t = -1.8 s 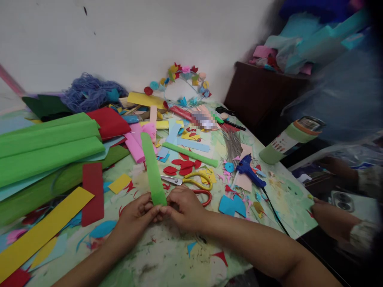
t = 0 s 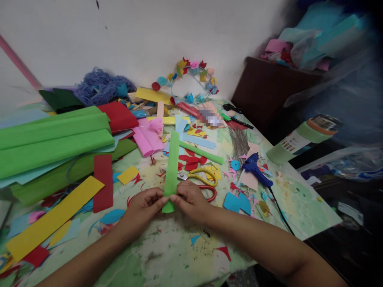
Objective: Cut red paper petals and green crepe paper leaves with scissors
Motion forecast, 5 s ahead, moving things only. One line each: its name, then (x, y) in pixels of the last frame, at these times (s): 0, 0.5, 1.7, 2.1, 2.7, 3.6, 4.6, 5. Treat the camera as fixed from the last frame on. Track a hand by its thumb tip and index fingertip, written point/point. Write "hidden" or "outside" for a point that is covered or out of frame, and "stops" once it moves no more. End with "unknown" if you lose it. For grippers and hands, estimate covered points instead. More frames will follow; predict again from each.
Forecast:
light green crepe paper strip: (172, 172) (171, 167) (164, 166) (179, 181) (151, 168) (167, 173) (161, 173) (140, 163)
red and yellow handled scissors: (196, 179) (196, 179) (196, 179) (196, 179) (187, 181) (188, 193) (180, 199) (180, 188)
left hand: (170, 197)/(166, 204) (170, 196)/(167, 198) (167, 194)/(168, 197) (170, 204)/(166, 210) (154, 188)/(148, 185) (163, 197)/(162, 193) (164, 201)/(163, 198) (149, 187)/(149, 183)
right hand: (169, 197)/(182, 204) (167, 202)/(180, 207) (163, 207)/(176, 211) (170, 195)/(175, 201) (192, 187)/(191, 180) (172, 198)/(184, 174) (165, 203)/(176, 176) (179, 194)/(178, 174)

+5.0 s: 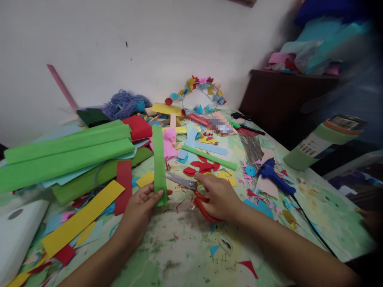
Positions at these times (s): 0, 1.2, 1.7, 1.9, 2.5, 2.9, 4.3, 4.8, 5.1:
light green crepe paper strip: (159, 166) (170, 167) (167, 169) (166, 171) (163, 180) (165, 181) (166, 171) stops
red and yellow handled scissors: (196, 191) (195, 201) (194, 201) (195, 201) (195, 200) (195, 200) (194, 201) (198, 199) (199, 195)
small green crepe paper piece: hidden hidden hidden hidden hidden hidden (181, 213) (189, 219) (180, 213)
left hand: (168, 189)/(166, 186) (171, 194)/(169, 189) (171, 193)/(171, 190) (171, 194)/(170, 192) (172, 194)/(169, 196) (172, 197)/(169, 200) (183, 206)/(179, 202) (183, 220)/(192, 214) (181, 206)/(182, 209)
right hand: (195, 198)/(193, 177) (194, 208)/(189, 192) (192, 213)/(187, 193) (194, 210)/(191, 200) (196, 208)/(196, 201) (195, 210)/(196, 202) (184, 221)/(184, 198) (189, 214)/(187, 200) (183, 217)/(190, 187)

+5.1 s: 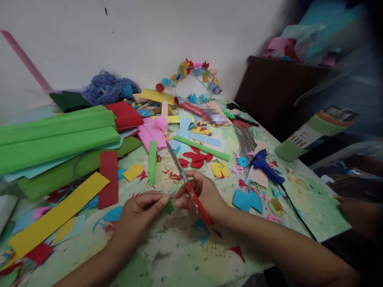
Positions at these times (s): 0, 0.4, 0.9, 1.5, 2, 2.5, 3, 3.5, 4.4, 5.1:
red and yellow handled scissors: (189, 187) (186, 191) (191, 187) (187, 200) stops
small green crepe paper piece: (169, 206) (172, 208) (175, 211) (141, 183) (142, 183) (142, 183) (143, 183) (142, 186) (140, 186) (143, 183)
left hand: (171, 198)/(172, 201) (176, 200)/(178, 205) (175, 202)/(178, 202) (140, 178)/(142, 175) (142, 178)/(143, 175) (142, 178)/(143, 177) (147, 175)/(146, 177) (148, 177)/(144, 191) (146, 179)/(140, 192) (147, 176)/(147, 183)
right hand: (171, 210)/(180, 179) (171, 214)/(178, 185) (173, 206)/(181, 182) (190, 193)/(174, 211) (187, 196)/(174, 212) (187, 195)/(174, 212) (187, 195)/(174, 213) (187, 199)/(174, 215) (187, 201)/(172, 215) (187, 199)/(172, 210)

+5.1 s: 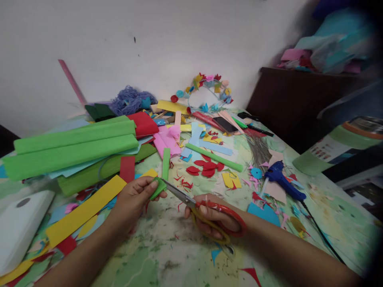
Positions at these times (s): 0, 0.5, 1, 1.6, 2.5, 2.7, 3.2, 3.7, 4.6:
left hand: (162, 182)/(161, 189) (163, 187)/(161, 195) (164, 187)/(163, 195) (157, 177)/(158, 186) (160, 180)/(160, 188) (162, 184)/(162, 193) (163, 184)/(162, 196) (164, 187)/(163, 198) (163, 184)/(163, 191)
right hand: (199, 208)/(184, 218) (202, 207)/(184, 221) (202, 204)/(185, 216) (200, 210)/(188, 218) (200, 210)/(185, 218) (201, 209)/(186, 218) (201, 211)/(186, 218) (200, 213)/(186, 219) (191, 216)/(194, 191)

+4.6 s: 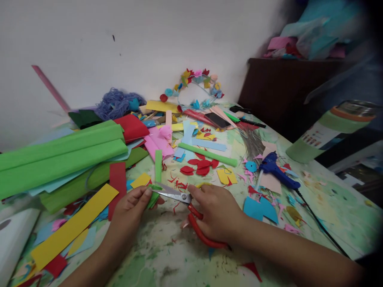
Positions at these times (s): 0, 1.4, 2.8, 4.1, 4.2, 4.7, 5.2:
light green crepe paper strip: (158, 167) (158, 167) (158, 167) (158, 167) (158, 167) (158, 167) (163, 174)
red and yellow handled scissors: (189, 203) (190, 206) (190, 205) (203, 181) stops
small green crepe paper piece: (153, 196) (153, 197) (158, 202) (146, 188) (147, 189) (146, 193) (146, 193)
left hand: (154, 189)/(156, 195) (157, 190)/(156, 196) (160, 194)/(162, 197) (148, 184)/(145, 186) (148, 178)/(145, 182) (162, 166)/(155, 169) (169, 168)/(162, 170)
right hand: (186, 218)/(188, 192) (187, 219)/(190, 201) (186, 219)/(187, 199) (202, 184)/(203, 176) (203, 184)/(203, 175) (201, 184)/(202, 176) (201, 184)/(199, 176)

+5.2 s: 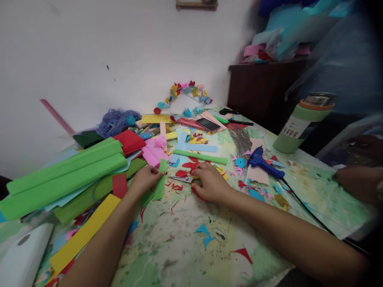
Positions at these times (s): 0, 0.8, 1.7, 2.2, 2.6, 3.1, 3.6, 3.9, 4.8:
light green crepe paper strip: (160, 179) (178, 186) (173, 178) (178, 177) (178, 178) (176, 177) (177, 177) stops
red and yellow handled scissors: (191, 180) (204, 173) stops
left hand: (165, 174)/(159, 177) (183, 175)/(181, 177) (187, 188)/(186, 183) (185, 186)/(188, 187) (186, 186)/(188, 186) (184, 183)/(185, 186) (185, 184)/(186, 187) (186, 184)/(189, 186) (187, 184)/(191, 187)
right hand: (194, 184)/(191, 177) (183, 198)/(182, 201) (185, 189)/(190, 191) (185, 188)/(194, 191) (184, 190)/(193, 193) (182, 192)/(189, 193) (182, 193)/(191, 194) (184, 190)/(189, 191) (186, 186)/(191, 187)

